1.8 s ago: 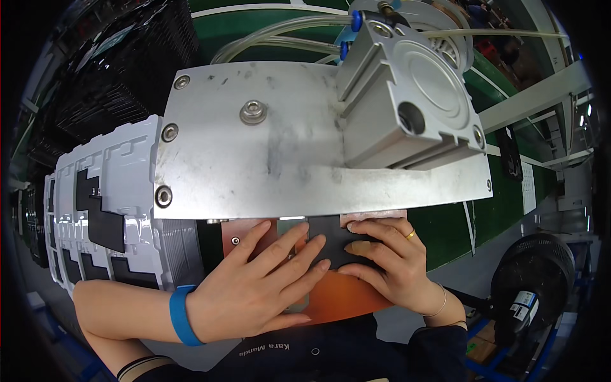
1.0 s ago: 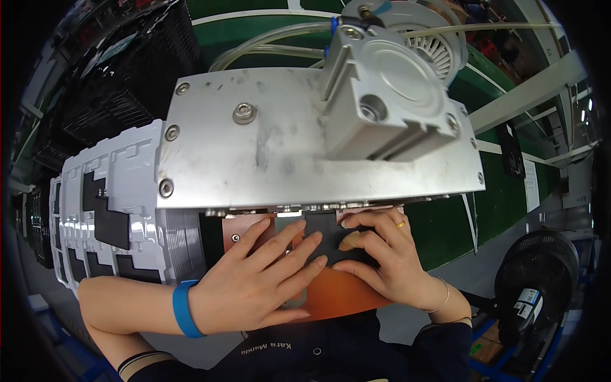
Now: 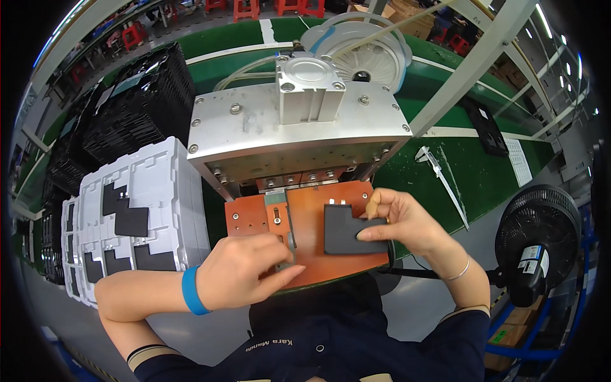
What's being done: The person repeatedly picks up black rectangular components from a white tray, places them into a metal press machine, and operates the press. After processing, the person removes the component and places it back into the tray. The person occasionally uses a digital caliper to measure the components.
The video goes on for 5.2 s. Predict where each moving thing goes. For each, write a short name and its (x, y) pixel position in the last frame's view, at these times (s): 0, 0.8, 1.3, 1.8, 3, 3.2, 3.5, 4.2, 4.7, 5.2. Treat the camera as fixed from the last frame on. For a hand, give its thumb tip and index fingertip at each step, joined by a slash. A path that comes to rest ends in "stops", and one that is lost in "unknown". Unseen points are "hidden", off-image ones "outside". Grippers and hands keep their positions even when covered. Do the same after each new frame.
black L-shaped component: (347, 233) (102, 196) (100, 204) (90, 209) stops
black L-shaped component: (131, 220) (133, 217) (180, 237) (316, 238) (313, 230) (311, 214) (310, 216) (315, 221) stops
left hand: (292, 277)/(291, 259) (91, 196)/(85, 191) (90, 204)/(88, 191) (264, 286)/(270, 251) (302, 301)/(311, 249) (303, 288)/(307, 235) (303, 289)/(308, 237) stops
right hand: (360, 239)/(374, 221) (146, 228)/(137, 204) (217, 254)/(191, 220) (328, 245)/(321, 220) (332, 252)/(330, 229) (329, 235)/(327, 214) (328, 238)/(327, 216) (328, 240)/(329, 220) stops

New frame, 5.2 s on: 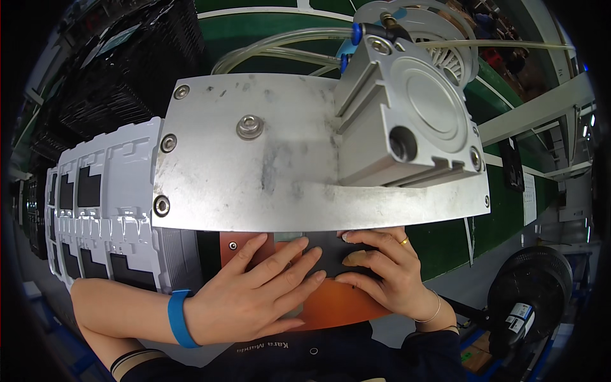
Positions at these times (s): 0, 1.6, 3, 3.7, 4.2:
black L-shaped component: (330, 254) (110, 182) (125, 183) stops
black L-shaped component: (94, 266) (94, 266) (93, 294) (330, 273) (322, 271)
black L-shaped component: (89, 188) hidden (124, 244) (129, 226) (129, 226)
left hand: (299, 326)/(317, 278) (98, 185)/(109, 177) (124, 221)/(111, 223) (300, 332)/(318, 298) (300, 337)/(316, 296)
right hand: (339, 279)/(349, 262) (293, 327)/(293, 303) (146, 282)/(116, 279) (337, 263)/(336, 251) (336, 259)/(325, 238)

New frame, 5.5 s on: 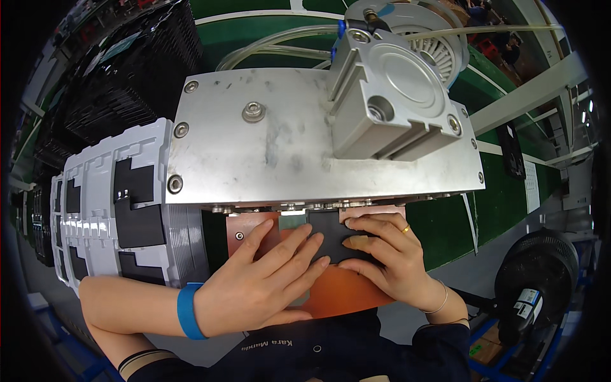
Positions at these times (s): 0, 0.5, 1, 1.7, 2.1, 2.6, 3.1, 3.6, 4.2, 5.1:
black L-shaped component: (331, 237) (329, 236) (341, 271) (107, 180) (97, 197) stops
black L-shaped component: (138, 224) (138, 224) (138, 224) (137, 217) (232, 281) (336, 269) (325, 269) (330, 266) (329, 265) (331, 237)
left hand: (310, 319)/(320, 262) (308, 317)/(319, 263) (311, 287)/(308, 269) (92, 184)/(87, 172) (92, 202)/(94, 184) (302, 326)/(319, 289) (309, 330)/(322, 284) (307, 327)/(322, 281) (306, 327)/(322, 281) (311, 316)/(323, 261)
right hand: (343, 265)/(350, 243) (344, 264)/(345, 244) (358, 282)/(367, 258) (162, 234)/(146, 205) (282, 295)/(258, 272) (347, 263)/(344, 245) (339, 258)/(327, 233) (344, 258)/(339, 235) (346, 250)/(342, 230) (346, 267)/(355, 246)

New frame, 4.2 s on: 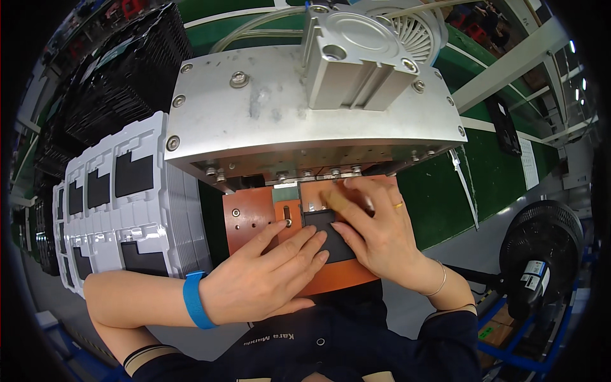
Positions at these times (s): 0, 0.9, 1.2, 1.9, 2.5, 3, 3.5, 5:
black L-shaped component: (327, 237) (326, 209) (328, 211) (334, 219) (334, 218) (334, 220) (330, 214) (108, 264)
black L-shaped component: (143, 260) (143, 260) (143, 260) (143, 260) (143, 260) (143, 260) (143, 260) (131, 253)
left hand: (309, 305)/(321, 254) (312, 292)/(321, 235) (311, 292)/(320, 237) (309, 293)/(320, 242) (310, 293)/(321, 240) (311, 293)/(321, 240) (312, 289)/(328, 242) (82, 228)/(82, 235)
right hand: (342, 224)/(336, 201) (343, 239)/(351, 217) (343, 241)/(353, 222) (344, 243)/(356, 226) (344, 244)/(358, 227) (344, 243)/(359, 227) (349, 237)/(355, 218) (145, 256)/(133, 233)

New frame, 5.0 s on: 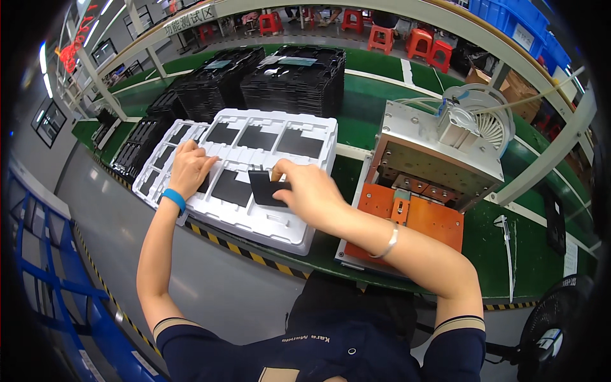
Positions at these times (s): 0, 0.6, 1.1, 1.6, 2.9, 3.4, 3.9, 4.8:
black L-shaped component: (267, 189) (427, 243) (412, 245) (412, 245) (416, 225) (415, 228) (416, 226) (432, 230)
black L-shaped component: (201, 182) (296, 167) (292, 162) stops
left hand: (215, 156)/(207, 161) (321, 145)/(307, 145) (385, 284)/(406, 253) (383, 284)/(403, 250) (388, 269)/(404, 236) (390, 272)/(406, 237) (390, 272)/(405, 236) (399, 239)/(402, 233)
right hand: (281, 195)/(284, 176) (432, 246)/(436, 234) (418, 242)/(414, 226) (417, 238)/(411, 223) (418, 245)/(427, 231) (419, 246)/(429, 234) (419, 245)/(430, 234) (438, 244)/(448, 235)

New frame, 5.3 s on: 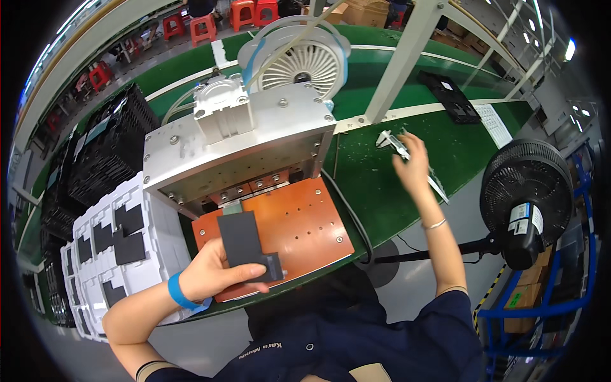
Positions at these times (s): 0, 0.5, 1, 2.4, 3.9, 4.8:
black L-shaped component: (245, 248) (241, 234) (242, 238) (241, 239) (85, 295) (103, 304)
silver digital caliper: (411, 160) (420, 166) (327, 220) (324, 224) (407, 162) (369, 184)
left hand: (261, 267)/(267, 253) (256, 246)/(261, 240) (255, 251)/(260, 244) (255, 248)/(262, 240) (86, 306)/(77, 284) (96, 298)/(92, 289)
right hand: (393, 160)/(398, 139) (418, 173)/(423, 158) (337, 232)/(336, 200) (334, 237)/(331, 207) (408, 173)/(410, 159) (338, 183)/(335, 167)

